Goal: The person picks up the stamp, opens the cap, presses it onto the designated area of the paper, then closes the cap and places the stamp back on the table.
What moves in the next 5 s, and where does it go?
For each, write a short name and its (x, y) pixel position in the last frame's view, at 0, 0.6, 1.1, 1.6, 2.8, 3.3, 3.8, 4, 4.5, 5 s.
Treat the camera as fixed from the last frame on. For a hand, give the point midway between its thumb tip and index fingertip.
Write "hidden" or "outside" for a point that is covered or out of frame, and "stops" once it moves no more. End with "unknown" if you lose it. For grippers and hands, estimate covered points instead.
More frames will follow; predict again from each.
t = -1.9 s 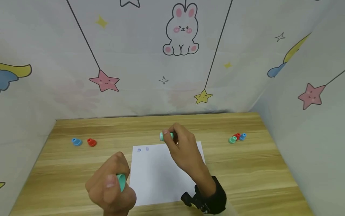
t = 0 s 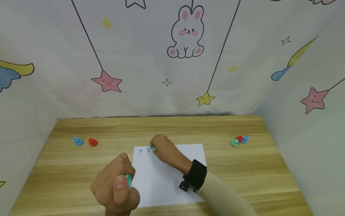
mint green stamp: (154, 149) (164, 136) (170, 145) (176, 154) (188, 161) (194, 158) (196, 156) (194, 156) (191, 151) (126, 134)
mint green stamp cap: (129, 181) (128, 178) (133, 168) (158, 153) (171, 162) (177, 161) hidden hidden hidden hidden
left hand: (122, 177) (122, 173) (131, 164) (155, 151) (172, 163) (176, 162) (173, 155) (171, 155) (164, 152) (105, 133)
right hand: (151, 149) (157, 136) (166, 143) (170, 151) (175, 161) (181, 151) (178, 150) (175, 151) (171, 150) (181, 142)

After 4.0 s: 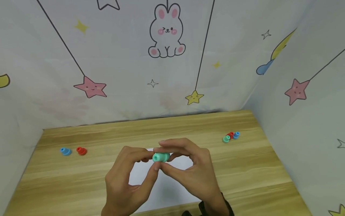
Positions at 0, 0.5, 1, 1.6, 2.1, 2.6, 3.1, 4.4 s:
mint green stamp: (161, 157) (156, 153) (94, 139) (92, 145) (93, 149) (90, 152) stops
left hand: (152, 157) (145, 155) (88, 140) (87, 143) (87, 147) (84, 145) (99, 136) (113, 162)
right hand: (157, 153) (153, 152) (163, 144) (167, 142) (166, 142) (165, 143) (167, 143) (167, 140)

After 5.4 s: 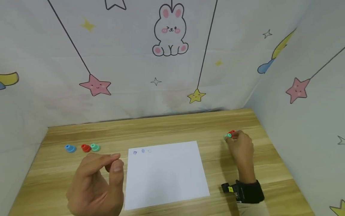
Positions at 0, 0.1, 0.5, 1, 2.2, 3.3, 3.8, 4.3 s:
mint green stamp: (228, 136) (228, 136) (228, 137) (223, 132) (154, 150) (158, 164) (175, 149) (157, 143)
mint green stamp cap: hidden hidden hidden hidden (148, 153) hidden hidden (120, 180)
left hand: (114, 157) (113, 157) (108, 155) (106, 154) (147, 152) unknown
right hand: (225, 135) (225, 135) (225, 135) (220, 130) (156, 145) (166, 155) (178, 144) (155, 140)

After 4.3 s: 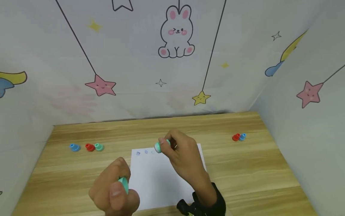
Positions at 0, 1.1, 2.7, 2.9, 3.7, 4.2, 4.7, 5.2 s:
mint green stamp: (161, 146) (156, 146) (162, 130) (160, 134) (159, 149) (163, 160) (161, 154) (165, 154)
mint green stamp cap: (124, 184) (117, 182) hidden (118, 167) (153, 153) (157, 164) (155, 159) hidden
left hand: (119, 179) (111, 180) unknown
right hand: (159, 143) (153, 145) (161, 131) (161, 134) (159, 149) (162, 159) (162, 151) (162, 150)

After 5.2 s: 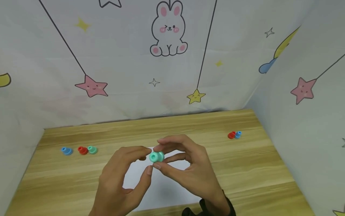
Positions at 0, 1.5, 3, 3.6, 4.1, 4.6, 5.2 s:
mint green stamp: (157, 157) (56, 165) (59, 166) stops
left hand: (148, 158) (54, 161) (72, 149) (115, 143) (125, 149) (124, 148) (120, 149)
right hand: (155, 152) (163, 143) (162, 145) (163, 145) (162, 145) (159, 145) (206, 116)

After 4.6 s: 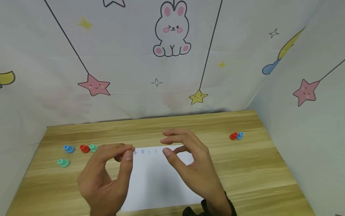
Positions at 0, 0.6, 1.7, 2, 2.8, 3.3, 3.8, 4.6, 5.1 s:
blue stamp: (240, 136) hidden (240, 134) (242, 134) (218, 118) (175, 140) (163, 152) (167, 166) (161, 161)
left hand: (126, 147) (123, 148) (125, 149) (125, 148) (129, 149) (140, 152) (154, 152) (167, 162) (154, 164)
right hand: (162, 145) (208, 117) (235, 133) (236, 132) (215, 117) (175, 138) (163, 148) (167, 158) (166, 159)

